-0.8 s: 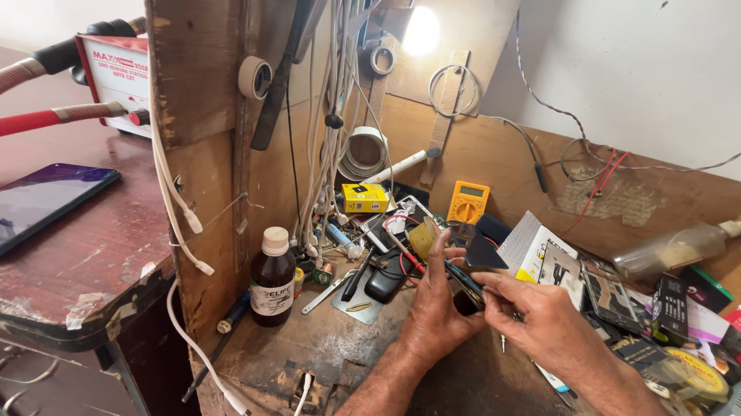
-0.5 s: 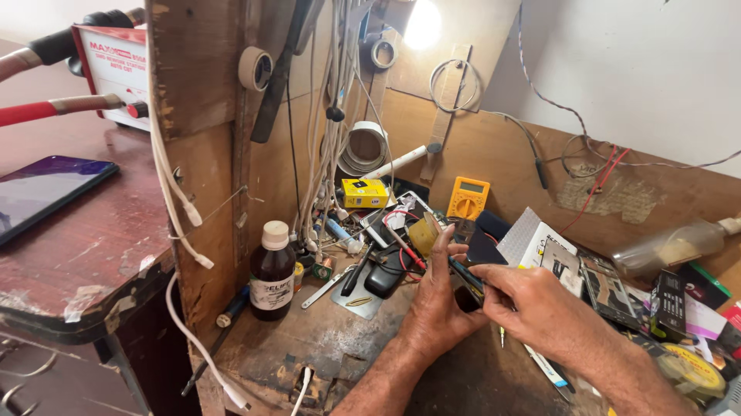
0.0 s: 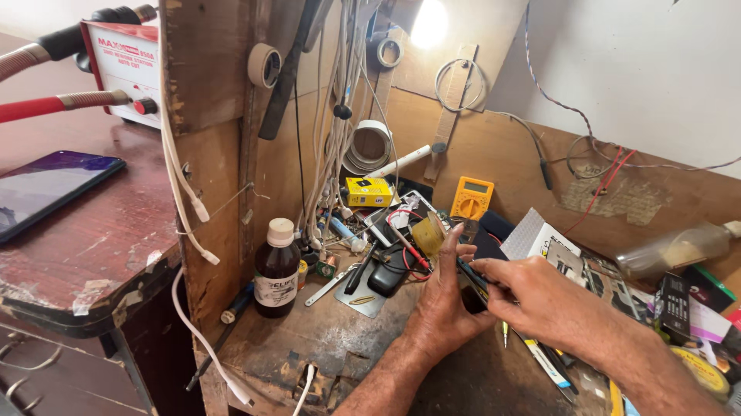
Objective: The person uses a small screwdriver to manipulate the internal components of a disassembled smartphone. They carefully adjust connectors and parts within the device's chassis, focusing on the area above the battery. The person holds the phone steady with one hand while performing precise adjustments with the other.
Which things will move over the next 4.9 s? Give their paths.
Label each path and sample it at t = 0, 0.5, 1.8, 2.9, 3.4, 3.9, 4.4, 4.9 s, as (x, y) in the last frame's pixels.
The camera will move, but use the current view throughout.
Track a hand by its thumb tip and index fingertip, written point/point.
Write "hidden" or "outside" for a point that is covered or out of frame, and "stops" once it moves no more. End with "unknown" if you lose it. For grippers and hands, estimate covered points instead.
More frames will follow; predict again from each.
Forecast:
dark blue smartphone: (474, 281) (470, 276) (475, 280) (490, 286) (471, 299) (475, 301) stops
left hand: (496, 311)/(455, 225) (494, 309)/(449, 221) (501, 313)/(445, 221) (442, 239)/(477, 261) (438, 254)/(451, 263) (449, 256)/(459, 257) (456, 256)/(463, 259) (460, 258)/(454, 261)
right hand: (487, 297)/(471, 265) (479, 288)/(461, 252) (463, 289)/(464, 263) (510, 311)/(521, 290) (501, 328)/(506, 304) (500, 327)/(500, 304) (501, 329)/(507, 303) (505, 328)/(514, 293)

